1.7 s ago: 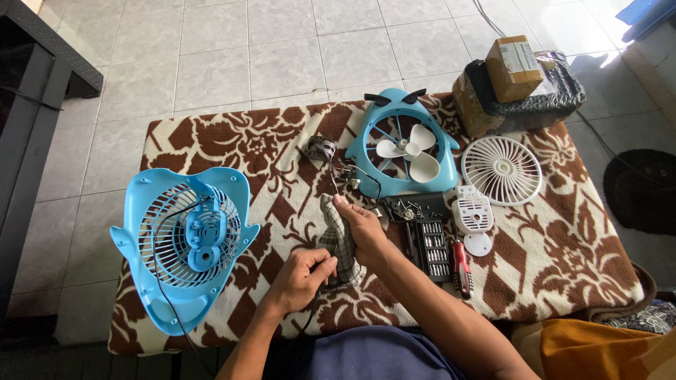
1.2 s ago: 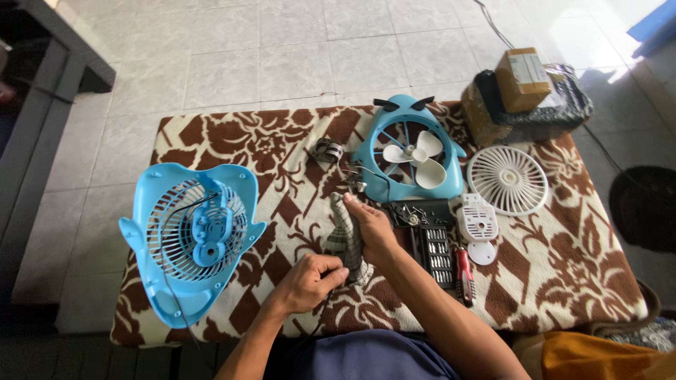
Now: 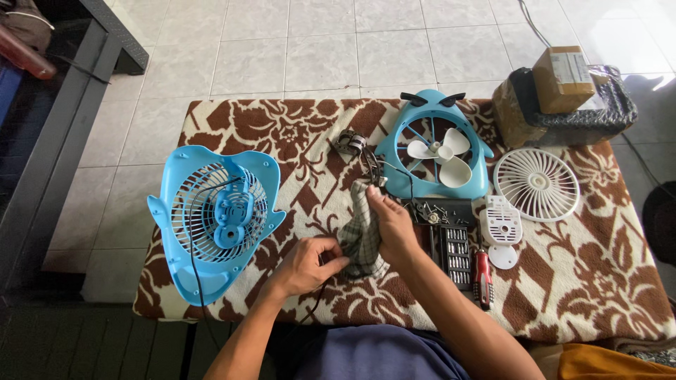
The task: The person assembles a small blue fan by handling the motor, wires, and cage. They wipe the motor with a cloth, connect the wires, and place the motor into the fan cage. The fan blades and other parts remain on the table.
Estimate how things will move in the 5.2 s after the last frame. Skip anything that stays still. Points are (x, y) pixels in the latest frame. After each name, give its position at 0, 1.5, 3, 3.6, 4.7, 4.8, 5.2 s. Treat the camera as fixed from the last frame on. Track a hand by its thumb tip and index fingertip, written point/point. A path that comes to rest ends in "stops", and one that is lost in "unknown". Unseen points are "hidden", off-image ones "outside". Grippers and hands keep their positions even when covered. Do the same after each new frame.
grey checkered cloth: (360, 234) (357, 236) (358, 249) (358, 252) (363, 250) (365, 247) (354, 257)
black power cord: (333, 266) (341, 263) (344, 270) (345, 268) (358, 280) (356, 280) (334, 265)
left hand: (346, 261)/(340, 262) (354, 256)/(347, 261) (352, 251)/(350, 261) (349, 267)/(347, 277) (363, 276)/(351, 271) (361, 276)/(347, 273) (347, 248)/(348, 261)
right hand: (372, 189)/(362, 199) (366, 199)/(358, 205) (360, 213)/(354, 224) (361, 216)/(354, 224) (368, 208)/(362, 217) (370, 205)/(362, 212) (360, 217)/(356, 228)

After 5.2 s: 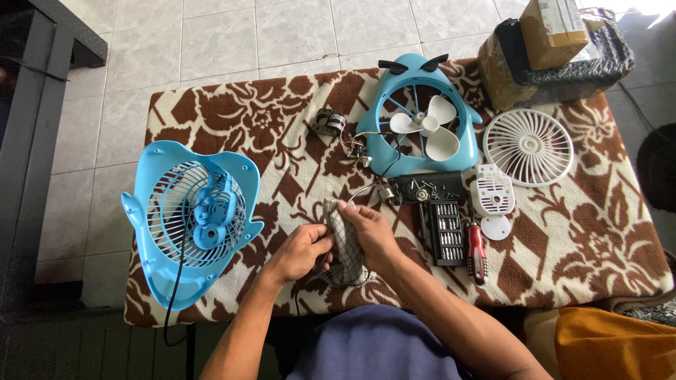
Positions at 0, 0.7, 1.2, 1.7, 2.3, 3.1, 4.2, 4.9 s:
grey checkered cloth: (342, 246) (354, 234) (350, 247) (352, 240) (352, 242) (354, 229) (355, 230) (348, 238)
black power cord: (322, 256) (337, 226) (346, 212) (351, 212) (349, 208) (347, 217) (344, 229) (329, 225)
left hand: (334, 238)/(336, 251) (333, 228)/(339, 243) (337, 214)/(344, 219) (341, 213)/(343, 214) (341, 213)/(344, 216) (345, 217)/(343, 223) (344, 228)/(345, 237) (333, 228)/(334, 230)
right hand: (345, 204)/(342, 216) (360, 190)/(356, 200) (354, 210)/(350, 218) (365, 203)/(358, 205) (359, 204)/(354, 208) (366, 189)/(359, 196) (367, 191)/(356, 196) (353, 194)/(344, 204)

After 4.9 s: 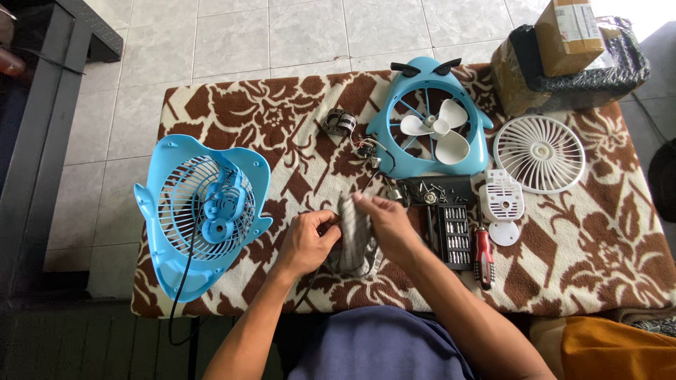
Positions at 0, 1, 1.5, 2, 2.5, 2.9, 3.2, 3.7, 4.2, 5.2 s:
grey checkered cloth: (354, 236) (360, 230) (363, 225) (363, 243) (601, 220) (526, 234) (482, 244) (442, 250) (408, 252) (389, 236)
small metal fan motor with wires: (339, 122) (339, 122) (339, 122) (339, 122) (339, 122) (339, 122) (341, 125) (357, 157) (382, 191) (381, 186)
black power cord: (339, 221) (344, 222) (345, 217) (339, 193) (364, 220) (371, 264) stops
left hand: (340, 226)/(340, 229) (345, 226)/(346, 235) (348, 222)/(348, 231) (336, 198)/(338, 206) (365, 214)/(352, 218) (332, 152)/(331, 118) (323, 134)/(341, 107) (364, 160)/(353, 162) (358, 199)/(382, 195) (351, 192)/(378, 189)
right hand: (360, 193)/(351, 203) (366, 188)/(361, 203) (375, 185)/(367, 198) (394, 208)/(380, 218) outside/(648, 196) (567, 183)/(546, 193) (506, 190)/(486, 193) (471, 195)/(455, 198) (414, 232)/(411, 215) (386, 222)/(384, 206)

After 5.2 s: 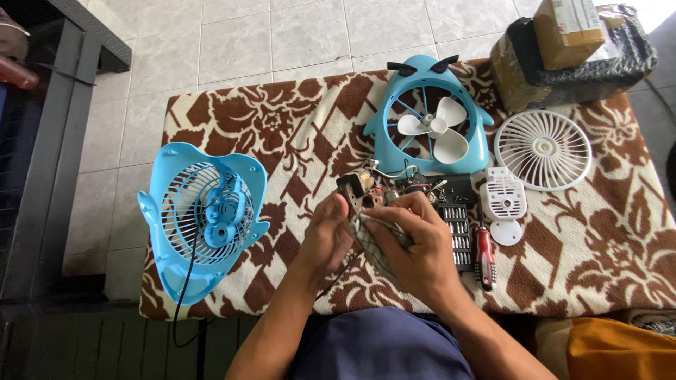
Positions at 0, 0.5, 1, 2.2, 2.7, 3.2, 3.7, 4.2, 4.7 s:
grey checkered cloth: (375, 241) (386, 224) (396, 262) (373, 230) (382, 241) (394, 244) (386, 243) (388, 273) (361, 266)
small metal fan motor with wires: (360, 192) (350, 196) (361, 196) (351, 200) (351, 201) (345, 196) (352, 202) (340, 186) (362, 191)
left hand: (338, 198)/(366, 194) (331, 194)/(362, 198) (357, 200)/(365, 202) (334, 195)/(361, 199) (328, 197)/(365, 197) (320, 197)/(354, 186) (328, 202)/(363, 196) (329, 192)/(338, 194) (366, 206)/(359, 193)
right hand: (372, 227)/(369, 210) (367, 221)/(362, 204) (386, 227)/(369, 207) (376, 225)/(357, 203) (378, 219)/(377, 197) (400, 221)/(397, 205) (381, 207)/(378, 189) (374, 234)/(370, 217) (378, 213)/(359, 208)

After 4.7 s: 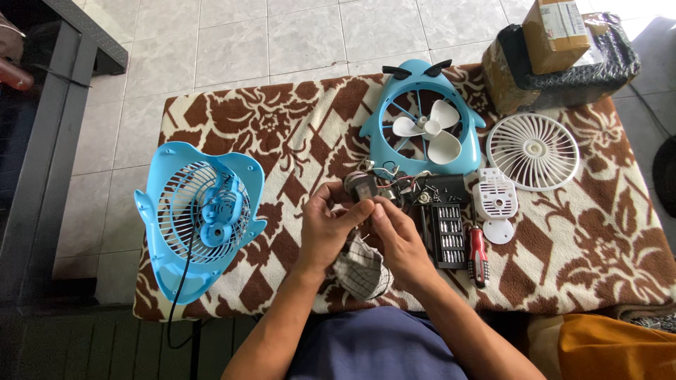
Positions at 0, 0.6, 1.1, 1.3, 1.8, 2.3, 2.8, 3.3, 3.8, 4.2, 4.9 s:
grey checkered cloth: (360, 266) (371, 263) (336, 202) (353, 198) (353, 203) (343, 204) (333, 219) (345, 221) (350, 231) (350, 246) (356, 235)
small metal fan motor with wires: (362, 190) (409, 191) (399, 202) (404, 198) (399, 200) (391, 205) (392, 204) (391, 201) (393, 205) (376, 221) (390, 223)
left hand: (366, 206)/(358, 193) (360, 240)/(364, 238) (369, 206)/(366, 188) (380, 226)/(378, 202) (374, 219)/(375, 199) (371, 222)/(371, 206) (392, 225)/(394, 205) (400, 234)/(403, 210) (396, 257)/(398, 237) (352, 213)/(356, 224) (368, 226)/(370, 221)
right hand: (377, 212)/(359, 207) (433, 191)/(384, 193) (428, 198)/(394, 212) (429, 198)/(398, 209) (421, 196)/(393, 210) (414, 203)/(381, 212) (409, 211)/(376, 215) (413, 208)/(393, 218) (420, 211)/(384, 217) (395, 225)/(373, 232) (416, 222)/(381, 221)

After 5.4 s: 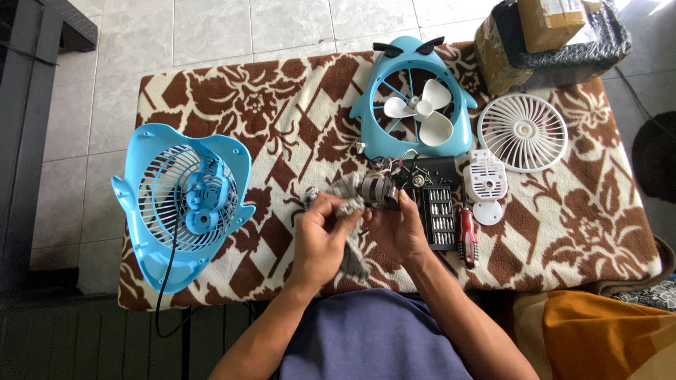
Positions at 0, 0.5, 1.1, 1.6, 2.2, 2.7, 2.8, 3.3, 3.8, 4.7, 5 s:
grey checkered cloth: (348, 220) (346, 211) (338, 199) (346, 204) (341, 213) (337, 200) (337, 207) (343, 239) (340, 199) (328, 217) (345, 219)
small metal fan motor with wires: (379, 191) (372, 192) (371, 187) (372, 198) (391, 193) (368, 190) (361, 192) (349, 191) (366, 189) (404, 178) (378, 177)
left hand: (358, 212)/(357, 216) (358, 207)/(355, 189) (353, 220)/(350, 208) (347, 204)/(363, 194) (348, 214)/(347, 201) (356, 221)/(359, 212) (343, 213)/(350, 213) (328, 204)/(343, 198) (343, 201)/(346, 194) (296, 226)/(272, 195) (161, 256)/(136, 253)
right hand: (403, 192)/(376, 187) (374, 201)/(364, 192) (384, 190)/(369, 195) (377, 202)/(367, 205) (416, 186)/(381, 190) (386, 203)/(369, 194) (373, 208)/(361, 190) (361, 210)/(357, 187) (387, 198)/(363, 193) (427, 183)/(407, 177) (393, 184)/(378, 181)

